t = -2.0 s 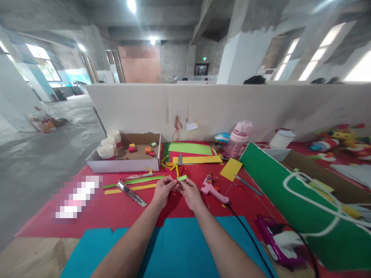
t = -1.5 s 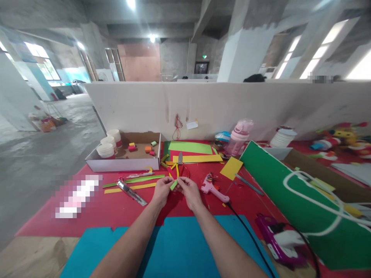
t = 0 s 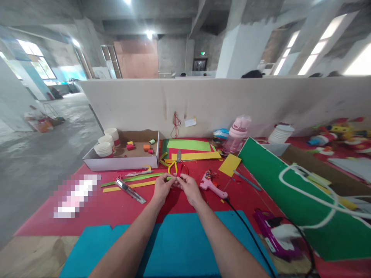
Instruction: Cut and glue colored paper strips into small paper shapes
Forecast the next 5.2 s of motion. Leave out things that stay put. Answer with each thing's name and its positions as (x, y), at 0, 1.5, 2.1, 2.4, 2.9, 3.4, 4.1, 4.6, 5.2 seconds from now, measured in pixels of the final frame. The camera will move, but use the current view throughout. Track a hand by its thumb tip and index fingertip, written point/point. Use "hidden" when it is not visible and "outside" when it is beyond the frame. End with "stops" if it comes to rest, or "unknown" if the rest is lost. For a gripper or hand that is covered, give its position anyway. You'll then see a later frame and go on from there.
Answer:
red and green folded paper strips: (174, 178) (177, 174) (177, 174) (176, 175) (177, 175) (175, 175) (180, 173) stops
right hand: (176, 177)/(174, 175) (178, 176)/(178, 176) (178, 176)/(178, 174) (179, 174)/(179, 178) (178, 177)/(178, 177) (176, 176)/(176, 176) (183, 174)/(181, 175) (177, 175)/(175, 176) (178, 175)/(177, 176)

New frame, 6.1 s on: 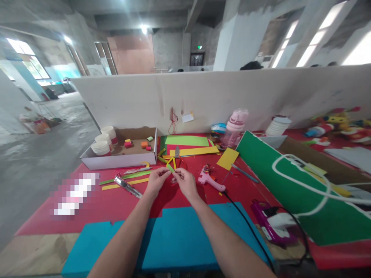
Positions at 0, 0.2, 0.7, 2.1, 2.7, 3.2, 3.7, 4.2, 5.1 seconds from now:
left hand: (172, 171)/(172, 171) (172, 171)/(170, 173) (172, 173)/(172, 173) (174, 175)/(173, 171) (168, 170)/(166, 170) (173, 172)/(171, 173) (174, 171)/(172, 175) (173, 172)/(171, 174) (177, 176)/(178, 176)
right hand: (173, 172)/(173, 172) (173, 173)/(172, 171) (174, 172)/(174, 173) (175, 175)/(172, 173) (185, 166)/(183, 164) (174, 171)/(176, 171) (175, 173)/(175, 173) (175, 172)/(174, 172) (178, 169)/(177, 171)

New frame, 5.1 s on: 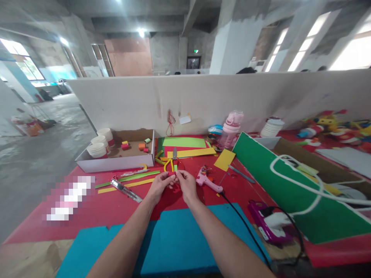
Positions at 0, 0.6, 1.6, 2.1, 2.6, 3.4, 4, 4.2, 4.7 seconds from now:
red and green folded paper strips: (175, 171) (173, 174) (174, 181) (173, 189) (173, 190) (174, 188) (174, 187) (171, 186) (169, 188)
left hand: (175, 177)/(176, 178) (173, 176)/(172, 182) (157, 178)/(159, 179) (162, 191)/(160, 181) (171, 191)/(166, 184) (176, 191)/(174, 188) (172, 190)/(169, 182) (167, 190)/(168, 184) (168, 189)/(168, 187)
right hand: (176, 171)/(175, 173) (171, 175)/(173, 177) (174, 186)/(174, 184) (171, 189)/(173, 189) (173, 189)/(173, 188) (174, 189)/(176, 187) (173, 189)/(174, 186) (170, 192)/(170, 187) (170, 191)/(169, 188)

